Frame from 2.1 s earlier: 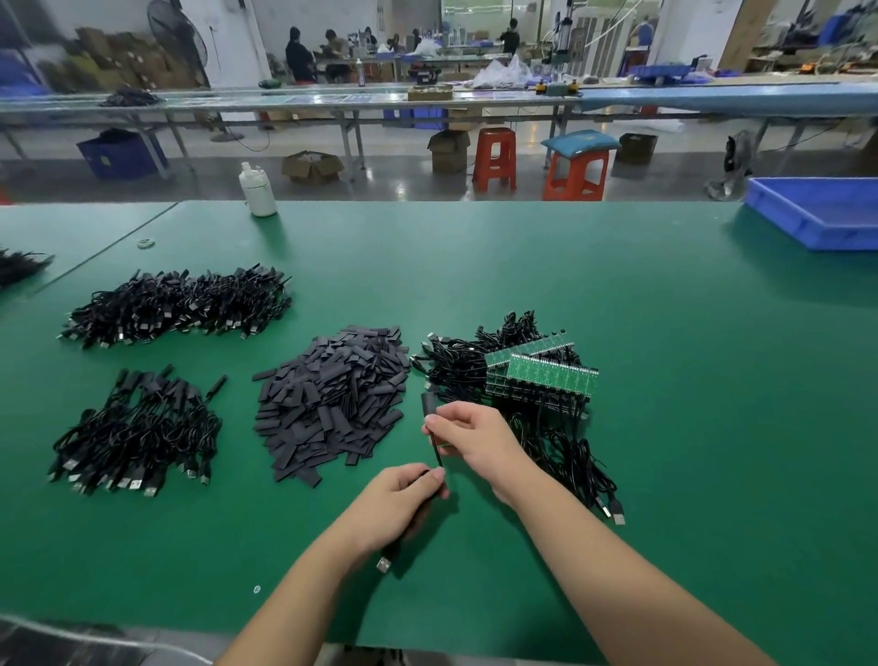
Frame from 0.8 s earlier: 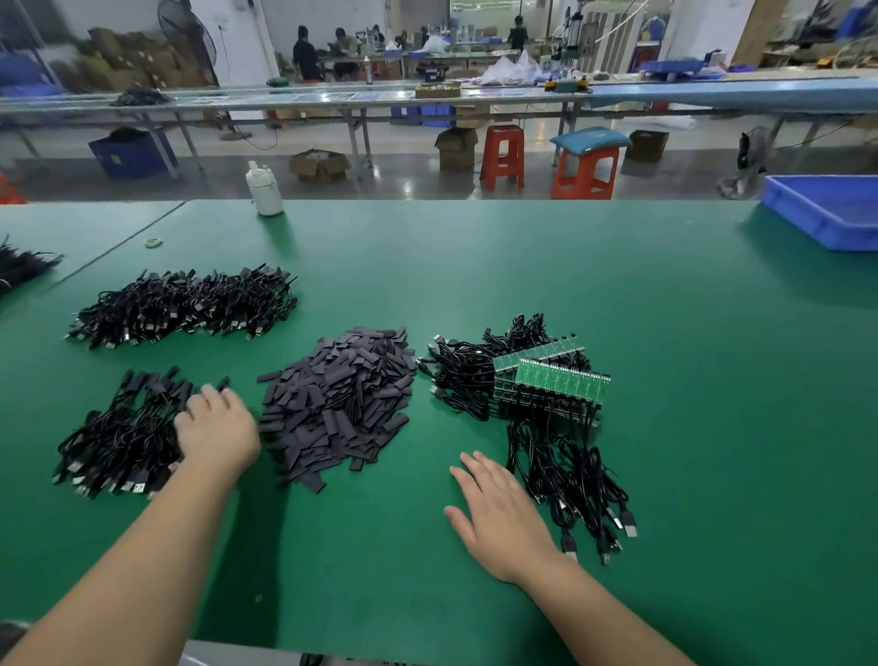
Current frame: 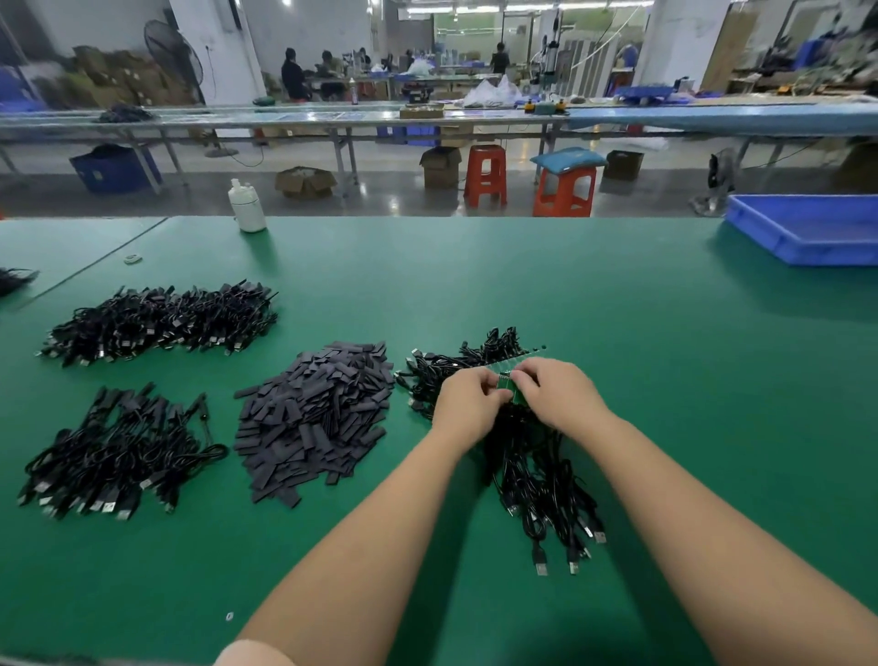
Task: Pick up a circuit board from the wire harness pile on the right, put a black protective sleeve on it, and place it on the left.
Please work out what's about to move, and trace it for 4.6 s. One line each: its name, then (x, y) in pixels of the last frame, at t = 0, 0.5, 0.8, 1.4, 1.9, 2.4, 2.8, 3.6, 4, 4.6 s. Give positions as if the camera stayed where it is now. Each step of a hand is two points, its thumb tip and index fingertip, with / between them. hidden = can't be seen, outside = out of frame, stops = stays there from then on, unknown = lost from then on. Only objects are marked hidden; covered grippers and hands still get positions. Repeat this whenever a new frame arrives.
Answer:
black USB cable with small circuit board: hidden (486, 415) (472, 427) (448, 444) (464, 455) (473, 518) (475, 526) (480, 535) (485, 521) (488, 523)
green circuit board panel with attached cables: (538, 391) (526, 392) (520, 398) (526, 392) (537, 393) stops
left hand: (507, 395)/(497, 398) (492, 387)/(485, 396) (484, 403)/(475, 403) (462, 396)/(448, 405) (431, 371)/(438, 385) (365, 439)/(361, 430) (367, 424)/(366, 429) (410, 482)/(419, 472) (409, 480)/(419, 474) (414, 482)/(421, 467)
right hand: (515, 372)/(514, 374) (503, 372)/(499, 380) (490, 385)/(483, 384) (512, 374)/(508, 363) (437, 388)/(423, 404) (450, 463)/(439, 483) (449, 466)/(438, 487) (439, 488)/(431, 493) (442, 466)/(434, 465) (445, 473)/(441, 469)

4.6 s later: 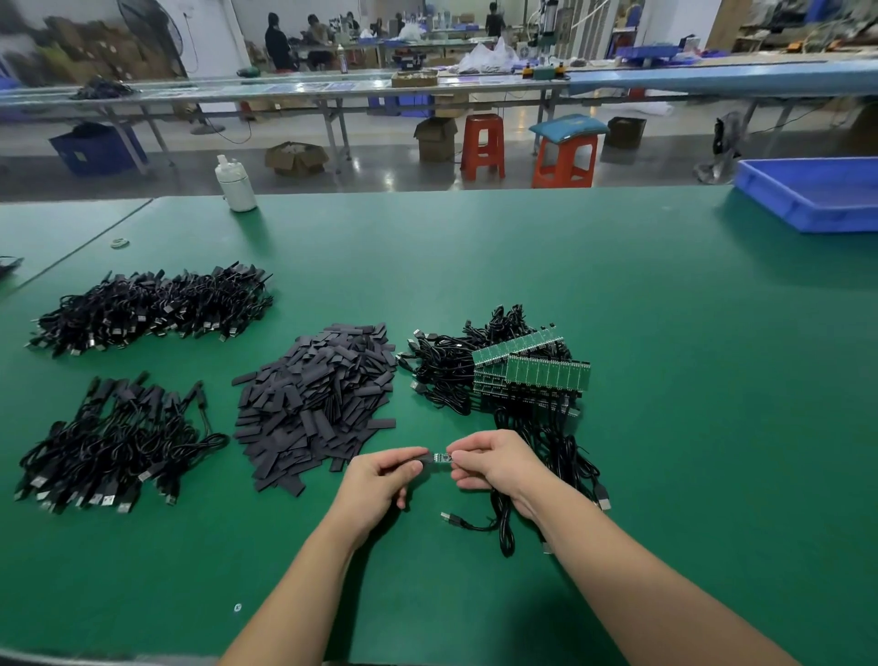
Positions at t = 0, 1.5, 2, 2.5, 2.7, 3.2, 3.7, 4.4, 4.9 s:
black USB cable with small circuit board: (498, 507) (493, 515) (493, 516) (492, 513) (490, 514) (490, 516) (470, 478) (389, 448) (175, 443)
flat black protective sleeve: (425, 459) (436, 468) (442, 467) (448, 465) (445, 466) (448, 469) (457, 405) (411, 391) (198, 392)
left hand: (421, 467)/(428, 452) (438, 472)/(447, 463) (441, 471)/(449, 462) (445, 462)/(452, 452) (442, 462)/(449, 453) (437, 472)/(447, 463) (450, 453)/(442, 428) (406, 460)/(406, 449) (180, 448)/(162, 452)
right hand: (452, 457)/(448, 453) (452, 465)/(440, 463) (452, 469)/(437, 473) (456, 469)/(445, 470) (455, 471)/(447, 472) (455, 473)/(447, 472) (466, 424)/(454, 427) (414, 407)/(409, 399) (432, 492)/(428, 462)

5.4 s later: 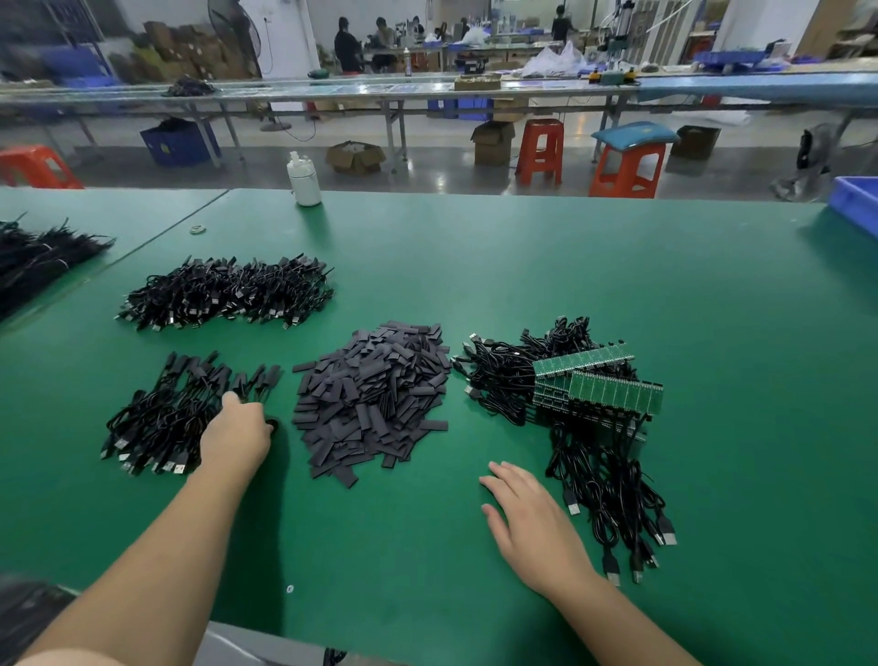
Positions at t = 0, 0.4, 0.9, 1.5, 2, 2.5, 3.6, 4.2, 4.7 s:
black USB cable with small circuit board: (250, 419) (222, 413) (222, 423) stops
flat black protective sleeve: (272, 376) (235, 369) (241, 377) stops
black USB cable with small circuit board: hidden hidden hidden (574, 433) (553, 450) (549, 476) (538, 530) (538, 532) (540, 537)
green circuit board panel with attached cables: (615, 393) (615, 393) (615, 393) (624, 401) (633, 398) stops
left hand: (265, 424)/(248, 433) (216, 438)/(214, 435) (477, 396)/(487, 390) (586, 397)/(580, 401) (562, 388)/(553, 397) (529, 390)/(523, 406) (429, 451)/(417, 442) (439, 454)/(422, 448) (441, 432)/(436, 428)
right hand: (485, 503)/(480, 471) (484, 498)/(479, 471) (553, 404)/(546, 387) (589, 376)/(588, 381) (615, 376)/(613, 370) (523, 415)/(511, 431) (500, 476)/(487, 478) (501, 479)/(487, 485) (500, 486)/(487, 488)

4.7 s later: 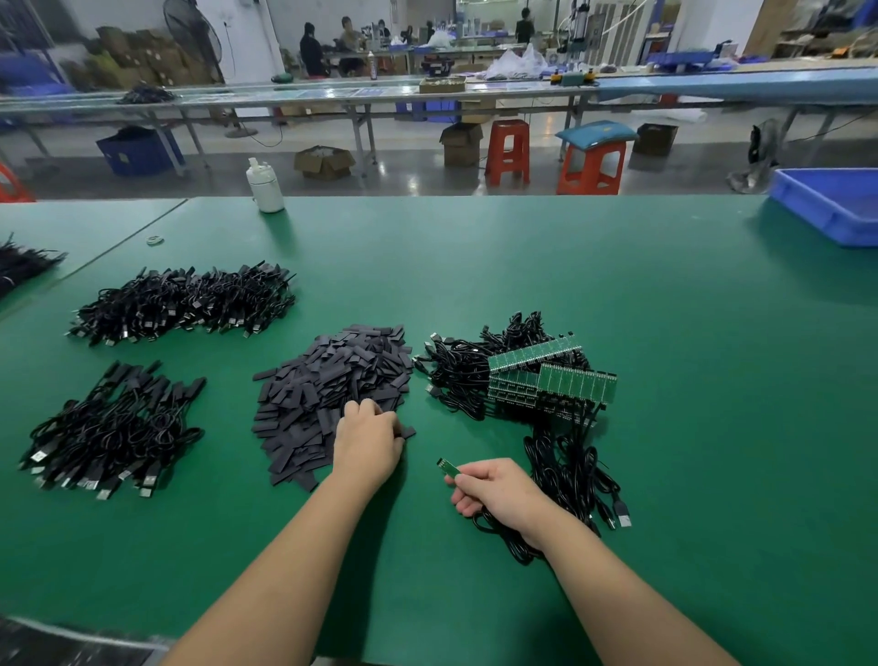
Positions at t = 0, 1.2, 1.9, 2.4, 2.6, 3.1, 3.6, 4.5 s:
flat black protective sleeve: hidden (420, 473) (430, 471) (431, 476) (434, 481) (440, 481) stops
left hand: (402, 431)/(397, 427) (427, 476)/(431, 462) (432, 475)/(437, 460) (431, 484)/(439, 465) (438, 489)/(442, 468) (447, 486)/(455, 478) (446, 484)/(456, 464) (448, 486)/(456, 476)

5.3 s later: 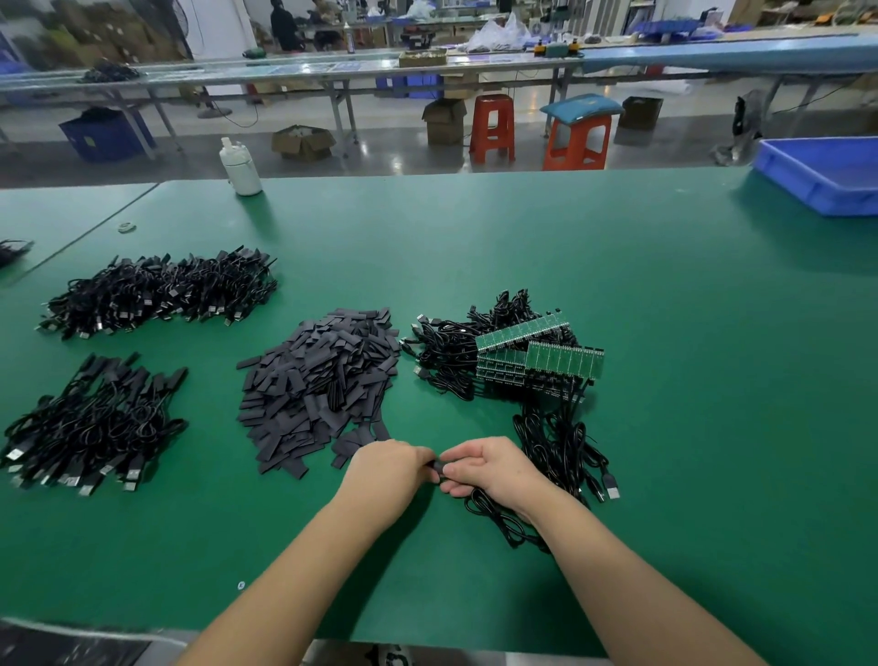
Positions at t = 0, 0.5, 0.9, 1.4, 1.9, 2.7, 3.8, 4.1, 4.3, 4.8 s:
black USB cable with small circuit board: (495, 511) (494, 510) (489, 510) (428, 475) (204, 416) stops
flat black protective sleeve: (436, 466) (442, 466) (443, 460) (438, 392) (189, 364) (233, 377) stops
black USB cable with small circuit board: hidden hidden hidden hidden hidden hidden (526, 414) (520, 417) (502, 423) (496, 428)
left hand: (435, 462)/(427, 455) (440, 467)/(428, 458) (416, 466)/(439, 424) (450, 467)/(449, 448) (229, 407)/(202, 403) (237, 431)/(237, 416) (523, 363)/(511, 391) (510, 359)/(500, 392) (491, 353)/(491, 371) (475, 354)/(469, 366)
right hand: (445, 472)/(441, 461) (450, 472)/(441, 461) (446, 472)/(443, 467) (436, 412)/(437, 404) (447, 473)/(450, 439) (445, 473)/(446, 441) (537, 347)/(535, 355) (539, 341)/(541, 352) (557, 352)/(566, 325) (511, 346)/(501, 346)

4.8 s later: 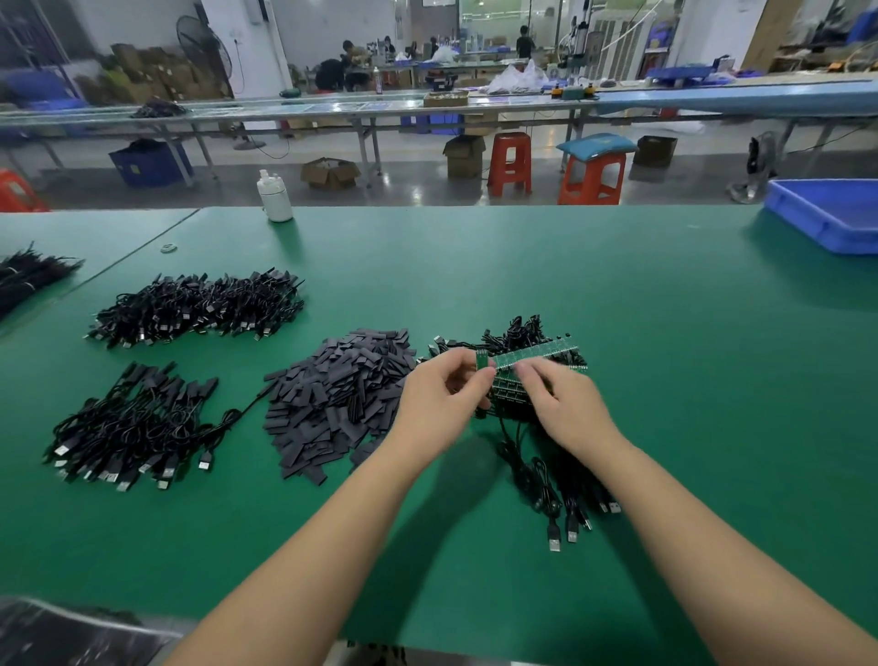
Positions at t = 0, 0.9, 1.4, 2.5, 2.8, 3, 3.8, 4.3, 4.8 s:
black USB cable with small circuit board: (506, 439) (509, 501) (511, 511) (518, 520) (518, 521) (518, 522) (522, 525) stops
flat black protective sleeve: hidden hidden hidden (397, 411) (434, 449) (433, 472) (433, 478) stops
left hand: (489, 370)/(482, 382) (384, 443)/(377, 435) (385, 454)/(395, 431) (398, 439)/(403, 421) (424, 450)/(435, 435) (434, 470)/(433, 452) (433, 479)/(433, 464) (440, 485)/(441, 477) (430, 484)/(437, 476)
right hand: (522, 366)/(513, 366) (471, 457)/(467, 477) (472, 467)/(460, 470) (473, 470)/(460, 471) (472, 472)/(457, 462) (467, 472)/(456, 464) (470, 481)/(460, 475) stops

